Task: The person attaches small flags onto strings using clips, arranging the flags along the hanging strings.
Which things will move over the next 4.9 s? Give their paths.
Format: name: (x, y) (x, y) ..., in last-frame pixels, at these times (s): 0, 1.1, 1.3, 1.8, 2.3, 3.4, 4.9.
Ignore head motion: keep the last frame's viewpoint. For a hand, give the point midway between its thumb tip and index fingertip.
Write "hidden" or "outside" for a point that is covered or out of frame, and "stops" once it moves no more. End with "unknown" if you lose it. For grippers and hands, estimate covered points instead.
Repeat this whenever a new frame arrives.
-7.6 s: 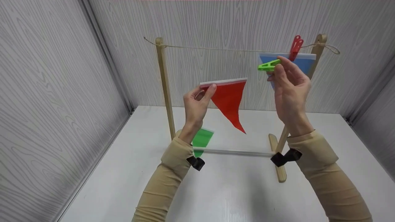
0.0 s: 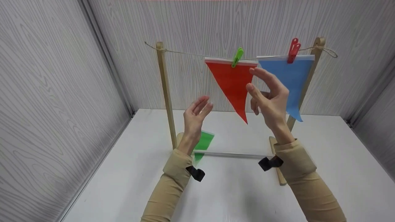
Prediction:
green triangular flag: (203, 142) (203, 142) (203, 142) (203, 142) (201, 147) (210, 160) (219, 168)
left hand: (206, 99) (196, 141) (197, 146) (198, 155) (199, 159) (205, 168) (206, 168)
right hand: (248, 76) (243, 144) (242, 146) (240, 150) (239, 153) (235, 157) (234, 159)

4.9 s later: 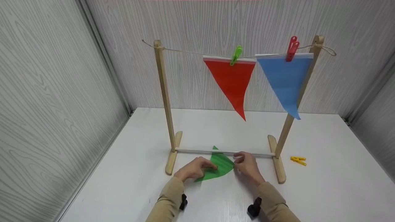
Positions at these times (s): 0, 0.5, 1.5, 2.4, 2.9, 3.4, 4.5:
green triangular flag: (217, 166) (227, 171) (230, 164) (230, 163) (228, 161) (226, 157) (225, 161)
left hand: (205, 167) (207, 159) (207, 146) (207, 148) (206, 147) (203, 148) (202, 152)
right hand: (232, 158) (236, 152) (237, 145) (236, 143) (243, 143) (275, 144) (298, 156)

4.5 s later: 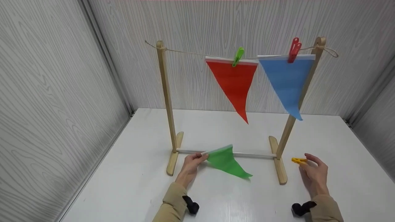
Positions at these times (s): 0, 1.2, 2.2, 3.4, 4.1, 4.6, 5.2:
green triangular flag: (226, 162) (227, 162) (227, 163) (226, 160) (216, 147) (208, 138) (199, 120)
yellow clothespin: (299, 161) (299, 159) (301, 156) (296, 142) (308, 136) (311, 131) (314, 128)
left hand: (203, 153) (204, 154) (204, 154) (203, 152) (195, 138) (185, 126) (172, 110)
right hand: (300, 157) (298, 159) (302, 153) (298, 140) (310, 134) (313, 128) (317, 123)

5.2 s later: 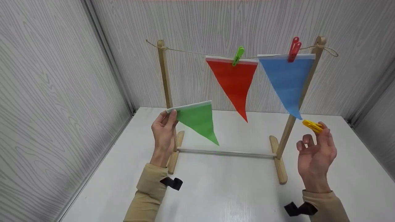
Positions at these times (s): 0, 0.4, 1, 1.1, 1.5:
green triangular flag: (199, 119) (197, 115) (191, 107) (190, 104) (187, 96)
yellow clothespin: (313, 126) (303, 116) (272, 93) (269, 89) (249, 72)
left hand: (173, 109) (169, 100) (164, 87) (164, 85) (162, 76)
right hand: (317, 122) (308, 113) (279, 89) (275, 85) (256, 67)

